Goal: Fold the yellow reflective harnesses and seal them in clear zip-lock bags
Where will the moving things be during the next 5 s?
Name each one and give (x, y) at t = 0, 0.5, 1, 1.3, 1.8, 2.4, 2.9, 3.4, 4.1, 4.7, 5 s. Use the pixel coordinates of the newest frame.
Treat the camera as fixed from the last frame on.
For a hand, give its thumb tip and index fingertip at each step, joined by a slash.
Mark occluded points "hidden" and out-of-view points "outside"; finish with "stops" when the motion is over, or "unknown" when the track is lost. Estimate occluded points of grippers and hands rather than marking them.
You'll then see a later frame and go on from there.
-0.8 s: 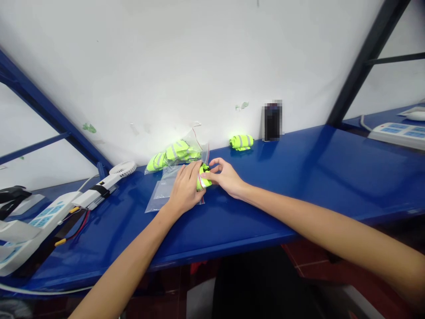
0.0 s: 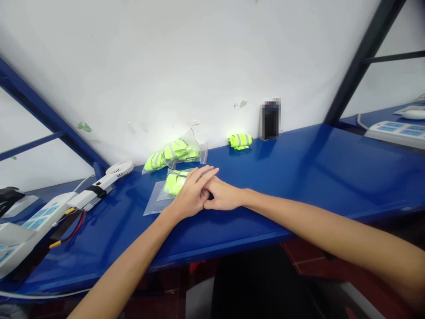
folded yellow reflective harness: (177, 183) (187, 183) (210, 210) (212, 209) (214, 212) (213, 213) (214, 213) (214, 214) (216, 216) (213, 212) (213, 209)
clear zip-lock bag: (177, 183) (187, 183) (210, 206) (212, 207) (215, 210) (213, 212) (213, 212) (214, 214) (216, 214) (214, 208) (215, 205)
left hand: (206, 188)/(216, 169) (147, 162)/(156, 160) (179, 170)/(182, 170) (205, 186)/(209, 182) (202, 187)/(202, 171) (205, 179)/(206, 184) (205, 182)/(204, 188) (207, 184)/(206, 186) (206, 183)/(204, 188) (196, 179)/(191, 186) (194, 179)/(189, 185)
right hand: (206, 202)/(204, 200) (209, 173)/(203, 180) (217, 168)/(217, 174) (216, 179)/(218, 178) (211, 177)/(216, 181) (215, 184)/(212, 185) (214, 186)/(211, 186) (210, 184)/(209, 186) (218, 184)/(218, 188) (222, 177)/(234, 179) (219, 175)/(235, 175)

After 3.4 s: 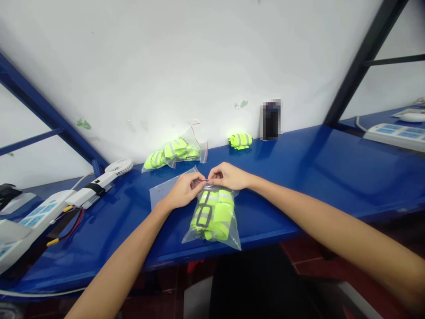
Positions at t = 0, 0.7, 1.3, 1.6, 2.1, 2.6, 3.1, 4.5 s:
folded yellow reflective harness: (213, 214) (215, 215) (212, 211) (213, 208) (211, 207) (154, 150) (171, 136) (171, 136)
clear zip-lock bag: (213, 214) (215, 213) (213, 207) (214, 205) (213, 203) (157, 144) (176, 135) (176, 135)
folded yellow reflective harness: (240, 141) (240, 141) (240, 141) (240, 141) (240, 141) (240, 141) (240, 141) (212, 186)
left hand: (207, 183)/(206, 185) (206, 183)/(204, 187) (195, 178)/(190, 185) (194, 178)/(189, 185) (191, 177)/(191, 181) (189, 178)/(189, 184) (193, 179)/(192, 184) (204, 188)/(208, 170)
right hand: (210, 184)/(209, 185) (218, 183)/(217, 188) (222, 177)/(234, 178) (218, 174)/(234, 175) (221, 172)/(230, 176) (183, 116)/(188, 124) (215, 129)/(216, 130) (213, 165)/(209, 165)

